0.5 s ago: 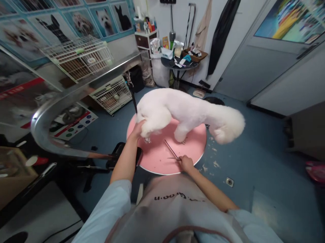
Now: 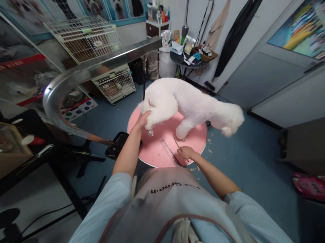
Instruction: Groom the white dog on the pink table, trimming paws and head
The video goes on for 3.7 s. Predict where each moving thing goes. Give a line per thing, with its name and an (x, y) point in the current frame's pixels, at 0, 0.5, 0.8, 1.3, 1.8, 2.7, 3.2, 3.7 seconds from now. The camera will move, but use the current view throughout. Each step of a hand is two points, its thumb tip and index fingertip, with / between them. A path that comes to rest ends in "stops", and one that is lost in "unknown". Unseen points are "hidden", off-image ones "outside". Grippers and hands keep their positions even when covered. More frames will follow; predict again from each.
metal grooming scissors: (178, 146) (178, 140) (178, 138) (177, 141) (176, 141) (176, 141) (176, 142) (174, 151)
right hand: (178, 151)/(180, 154) (180, 144)/(175, 144) (180, 143)/(176, 142) (177, 144)/(174, 140) (176, 145)/(173, 141) (176, 145)/(173, 142) (175, 145)/(173, 141) (176, 154)/(177, 155)

